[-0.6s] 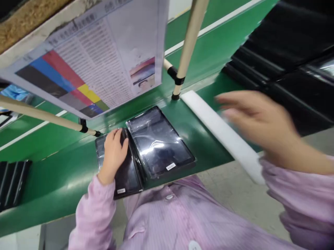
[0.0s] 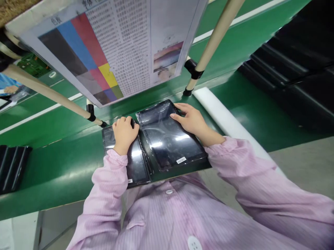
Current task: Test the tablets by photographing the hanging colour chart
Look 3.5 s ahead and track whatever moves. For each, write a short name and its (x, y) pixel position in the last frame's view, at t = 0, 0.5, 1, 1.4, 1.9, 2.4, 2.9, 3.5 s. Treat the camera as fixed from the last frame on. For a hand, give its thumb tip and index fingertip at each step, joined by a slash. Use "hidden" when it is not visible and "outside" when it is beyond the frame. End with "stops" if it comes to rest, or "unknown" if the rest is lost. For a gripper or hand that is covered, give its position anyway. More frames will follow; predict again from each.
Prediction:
long white foam strip: (236, 132) (236, 132) (236, 132) (236, 132) (231, 129) (201, 127) (186, 125) (218, 124)
left hand: (134, 124)/(133, 120) (126, 161)/(130, 154) (121, 189)/(129, 184) (120, 169)/(124, 156) (129, 189)/(135, 177) (129, 187)/(133, 178) (125, 191)/(126, 179) (166, 174)/(173, 162)
right hand: (171, 114)/(171, 105) (175, 116)/(173, 107) (192, 174)/(182, 165) (176, 150)/(170, 144) (219, 129)/(224, 118) (211, 140)/(199, 127) (186, 131)/(175, 130) (213, 129)/(198, 126)

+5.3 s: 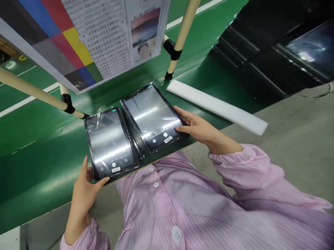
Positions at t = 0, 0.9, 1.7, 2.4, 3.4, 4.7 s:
black tablet with mountain wallpaper: (152, 117) (165, 158) (165, 158) (165, 158) hidden (156, 119)
black tablet with mountain wallpaper: (110, 143) (100, 116) (102, 93) (103, 97) (104, 120) (91, 186)
left hand: (108, 175)/(86, 157) (73, 181)/(74, 153) (140, 157)/(60, 160) (141, 156)/(64, 159) (85, 193)/(55, 161) (145, 150)/(136, 133)
right hand: (174, 128)/(171, 107) (150, 124)/(137, 100) (162, 90)/(137, 94) (164, 93)/(135, 97) (176, 107)/(134, 104) (172, 107)/(168, 101)

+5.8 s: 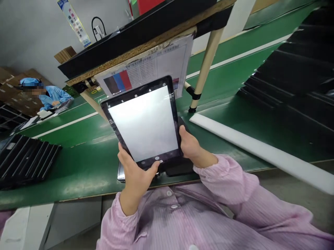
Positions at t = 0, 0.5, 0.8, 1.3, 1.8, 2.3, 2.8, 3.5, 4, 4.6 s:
black tablet with mountain wallpaper: (144, 126) (144, 124) (143, 122) (156, 139) (177, 144) (175, 143) (175, 143) (175, 143) (178, 147) (132, 154)
black tablet with mountain wallpaper: (121, 174) (121, 174) (121, 174) (121, 174) (121, 174) (121, 174) (121, 174) (121, 174) (121, 174) (132, 158)
left hand: (155, 159)/(118, 142) (158, 157)/(119, 143) (156, 159)/(120, 143) (127, 150)/(124, 142) (154, 146)/(150, 140) (137, 159)/(139, 152) (133, 157)/(133, 151) (143, 159)/(143, 151) (175, 160)/(162, 146) (120, 161)/(115, 152)
right hand: (181, 124)/(160, 131) (180, 125)/(161, 131) (179, 126)/(160, 129) (191, 129)/(178, 98) (198, 113)/(184, 111) (176, 145)/(170, 144) (192, 139)/(183, 141) (200, 135)/(192, 134) (189, 135)/(189, 127) (142, 148)/(149, 137)

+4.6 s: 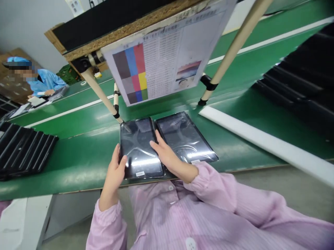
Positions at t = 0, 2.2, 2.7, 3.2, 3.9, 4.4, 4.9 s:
black tablet with fox wallpaper: hidden (153, 146) (146, 146) (142, 151) (144, 147) stops
left hand: (125, 155)/(119, 145) (191, 176)/(196, 170) (159, 142)/(160, 137) (153, 124)/(149, 122) (164, 152)/(163, 141) (163, 157)/(165, 148) (152, 165)/(153, 163)

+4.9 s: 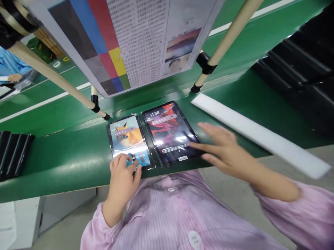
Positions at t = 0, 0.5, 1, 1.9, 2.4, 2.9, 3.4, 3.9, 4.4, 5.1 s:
black tablet with red wallpaper: (172, 133) (172, 133) (172, 133) (172, 133) (172, 133) (172, 133) (172, 133) (172, 133) (171, 133) (182, 139)
long white foam strip: (258, 135) (250, 130) (247, 117) (199, 124) (200, 125) (244, 135) (254, 142) (240, 129) (245, 135) (245, 135)
left hand: (137, 164)/(139, 160) (119, 166)/(112, 150) (115, 153)/(109, 144) (130, 177)/(132, 167) (136, 178)/(136, 167) (174, 165)/(179, 155) (168, 170)/(171, 159) (145, 176)/(147, 167) (131, 173)/(117, 154) (104, 154)/(111, 154)
right hand: (205, 150)/(193, 142) (230, 122)/(238, 112) (240, 126)/(248, 105) (188, 130)/(181, 125) (189, 130)/(179, 127) (232, 137)/(221, 127) (243, 141)/(232, 131) (225, 129)/(232, 116) (192, 146)/(191, 124) (193, 135)/(195, 116)

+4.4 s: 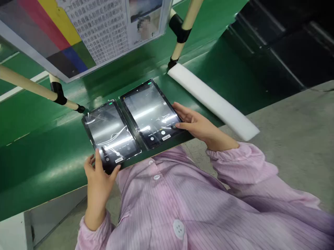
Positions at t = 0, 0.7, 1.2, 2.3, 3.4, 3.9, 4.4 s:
black tablet with fox wallpaper: (111, 135) (108, 135) (108, 140) (105, 105) (115, 136) (106, 140) (106, 140)
black tablet with red wallpaper: (152, 114) (160, 117) (160, 117) (160, 117) (160, 117) (153, 115) (159, 115)
left hand: (118, 163)/(99, 149) (82, 152)/(93, 150) (83, 168)/(83, 152) (135, 145)/(69, 149) (82, 154)/(79, 139) (119, 145)/(110, 131) (147, 138)/(136, 126)
right hand: (173, 124)/(171, 102) (172, 112)/(173, 92) (135, 138)/(125, 112) (161, 99)/(128, 105) (157, 97)/(152, 67) (170, 106)/(168, 100) (169, 99)/(165, 94)

